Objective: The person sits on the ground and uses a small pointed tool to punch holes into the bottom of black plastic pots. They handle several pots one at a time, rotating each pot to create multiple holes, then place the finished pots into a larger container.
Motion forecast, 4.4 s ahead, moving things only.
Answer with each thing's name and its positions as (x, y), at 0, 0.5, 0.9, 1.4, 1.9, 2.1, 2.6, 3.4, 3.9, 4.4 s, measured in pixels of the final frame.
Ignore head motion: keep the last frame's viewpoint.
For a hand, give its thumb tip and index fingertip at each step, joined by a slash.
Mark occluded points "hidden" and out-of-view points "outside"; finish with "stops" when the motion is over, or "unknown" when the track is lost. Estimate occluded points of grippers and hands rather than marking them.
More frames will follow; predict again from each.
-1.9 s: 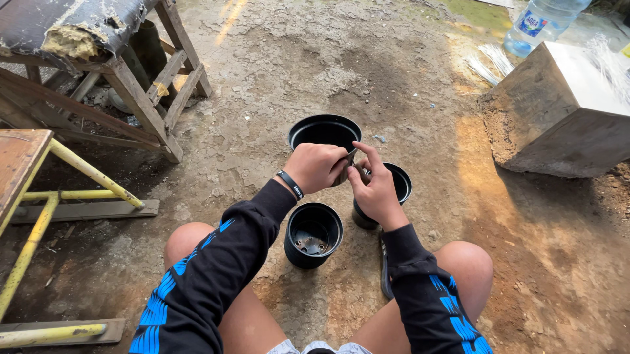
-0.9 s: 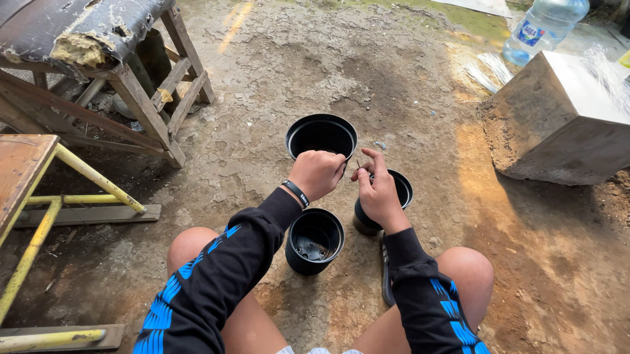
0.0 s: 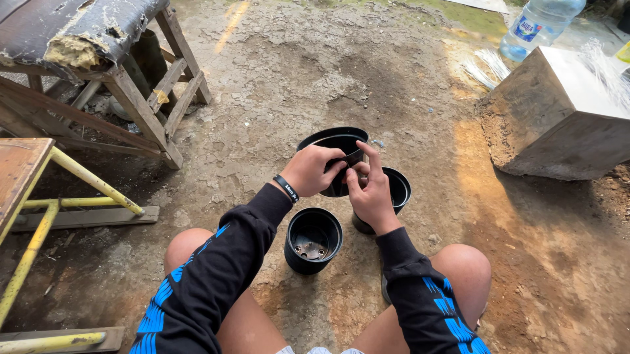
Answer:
black plastic pot: (333, 157) (333, 156) (332, 157) (336, 133) (336, 126) (338, 125) (341, 124) (294, 116) (336, 157) (355, 147)
small pointed tool with wooden handle: (354, 174) (355, 173) (355, 174) (357, 173) (361, 171) (360, 171) (364, 172) (358, 178) (358, 179) (385, 171)
left hand: (345, 165)/(345, 160) (344, 166)/(345, 161) (344, 166)/(345, 161) (345, 167)/(341, 167) (347, 168)/(347, 165) (346, 168)/(345, 167) (347, 170)/(348, 167) (324, 135)/(318, 136) (352, 175)/(340, 170) (322, 163)/(329, 156)
right hand: (350, 172)/(358, 141) (349, 172)/(357, 141) (348, 172)/(356, 142) (348, 170)/(354, 157) (353, 165)/(358, 157) (354, 167)/(359, 158) (355, 166)/(359, 161) (353, 173)/(364, 163) (349, 178)/(354, 165) (375, 167)/(383, 160)

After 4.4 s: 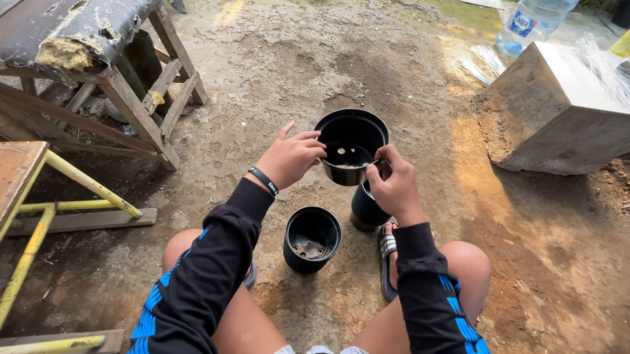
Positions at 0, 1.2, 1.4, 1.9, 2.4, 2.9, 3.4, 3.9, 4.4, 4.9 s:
black plastic pot: (350, 146) (343, 130) (341, 129) (333, 129) (334, 161) (333, 158) (332, 156) (332, 126) (336, 123) (339, 121)
small pointed tool with wooden handle: (381, 169) (376, 169) (376, 169) (370, 169) (349, 173) (349, 172) (349, 171) (351, 173) (353, 171) (356, 171)
left hand: (318, 162)/(324, 155) (334, 166)/(342, 162) (333, 166)/(343, 161) (330, 162)/(338, 157) (336, 160)/(337, 154) (336, 162)/(337, 157) (336, 162)/(336, 157) (337, 164)/(339, 161) (341, 165)/(344, 159) (342, 168)/(345, 157)
right hand: (371, 165)/(378, 159) (365, 162)/(370, 148) (364, 163)/(370, 145) (377, 163)/(373, 143) (344, 171)/(358, 141) (344, 170)/(357, 141) (344, 170)/(355, 141) (345, 169)/(352, 154) (346, 166)/(353, 156) (348, 165)/(354, 158)

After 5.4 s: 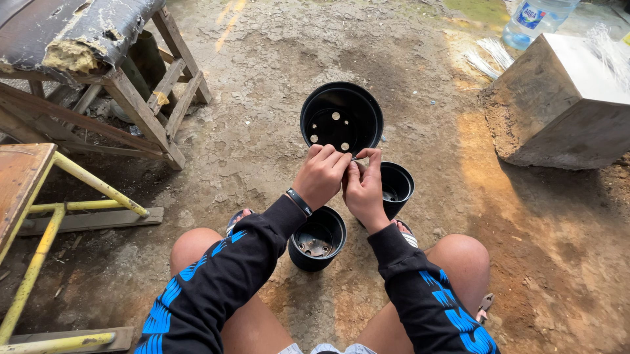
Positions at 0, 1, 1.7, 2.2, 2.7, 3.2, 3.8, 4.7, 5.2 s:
black plastic pot: (341, 120) (292, 112) (393, 160) (379, 184) stops
black plastic pot: (317, 237) (317, 237) (317, 237) (314, 233) (322, 223) (324, 169) (316, 226) (314, 236) (314, 236)
small pointed tool with wooden handle: (359, 169) (354, 172) hidden hidden (359, 187) (368, 165) (354, 179) (329, 221) (315, 245)
left hand: (346, 166)/(349, 155) (311, 136)/(312, 137) (337, 266)/(328, 248) (321, 268)/(324, 258) (332, 250)/(332, 249) (344, 171)/(343, 147) (332, 247)/(334, 244) (389, 212)/(360, 148) (387, 205)/(390, 182)
right hand: (349, 163)/(357, 156) (348, 168)/(357, 143) (380, 186)/(393, 181) (362, 190)/(382, 177) (350, 193)/(364, 178) (361, 163)/(357, 159) (347, 181)/(350, 178) (351, 156)/(349, 145) (366, 156)/(357, 147)

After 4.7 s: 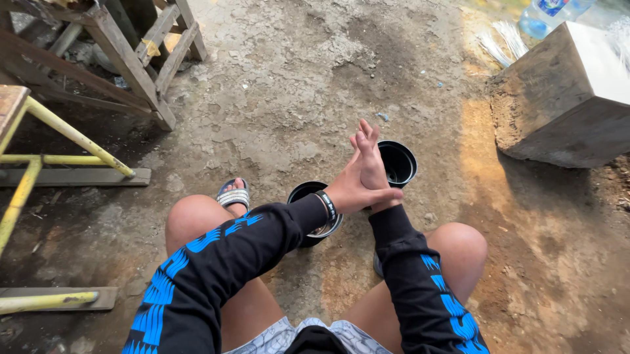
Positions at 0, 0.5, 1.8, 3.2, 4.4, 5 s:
small pointed tool with wooden handle: (337, 201) (321, 224) stops
left hand: (400, 197)/(376, 125) (399, 190)/(404, 165) (386, 153)/(378, 152) (387, 156)/(377, 160) (364, 127)/(333, 98) (363, 125)/(356, 117)
right hand: (363, 133)/(361, 121) (380, 135)/(370, 124) (372, 132)/(360, 139) (371, 124)/(402, 103) (354, 138)/(352, 129) (348, 143)/(368, 122)

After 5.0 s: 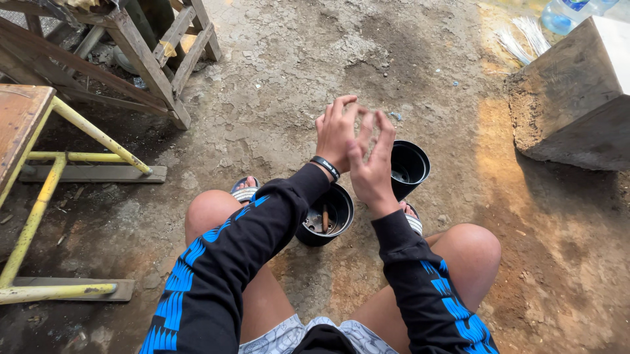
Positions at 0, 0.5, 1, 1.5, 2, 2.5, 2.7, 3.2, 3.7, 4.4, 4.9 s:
left hand: (369, 123)/(363, 114) (378, 121)/(362, 92) (376, 122)/(368, 85) (381, 121)/(375, 95) (383, 116)/(380, 106) (346, 97)/(382, 114) (347, 99)/(381, 116) (371, 120)/(392, 130) (370, 128)/(383, 140) (367, 119)/(366, 110) (381, 141)/(396, 126)
right hand: (353, 140)/(373, 118) (332, 147)/(366, 116) (334, 140)/(372, 119) (331, 145)/(351, 132) (334, 145)/(341, 138) (360, 139)/(354, 145) (355, 139)/(350, 134) (365, 142)/(352, 139) (367, 136)/(354, 136) (389, 129)/(374, 117) (374, 143)/(357, 135)

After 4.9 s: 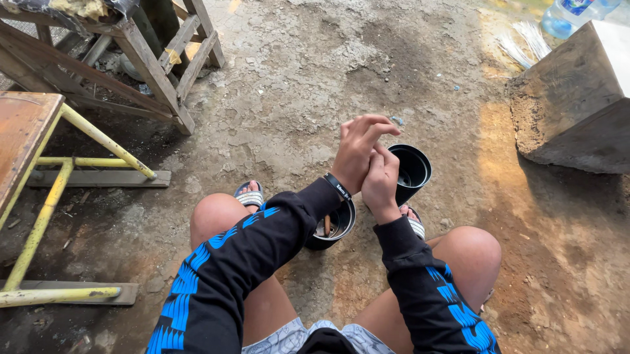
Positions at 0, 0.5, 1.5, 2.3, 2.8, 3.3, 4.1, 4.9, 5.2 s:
black plastic pot: (327, 217) (327, 217) (327, 217) (327, 217) (327, 217) (327, 217) (328, 207) (334, 171) (354, 162)
small pointed tool with wooden handle: (327, 224) (327, 224) (327, 224) (327, 224) hidden hidden hidden (384, 162) (400, 145)
left hand: (382, 146)/(396, 131) (406, 160)/(413, 149) (402, 160)/(404, 160) (383, 136)/(381, 111) (361, 238)/(373, 186) (353, 199)/(356, 177) (325, 237)/(320, 240) (345, 165)/(352, 151) (353, 153)/(353, 141)
right hand: (375, 148)/(359, 141) (421, 133)/(407, 168) (448, 133)/(422, 163) (416, 149)/(397, 115) (424, 168)/(356, 135) (381, 152)/(320, 158) (323, 216)/(316, 207) (370, 166)/(370, 156) (383, 143)/(382, 148)

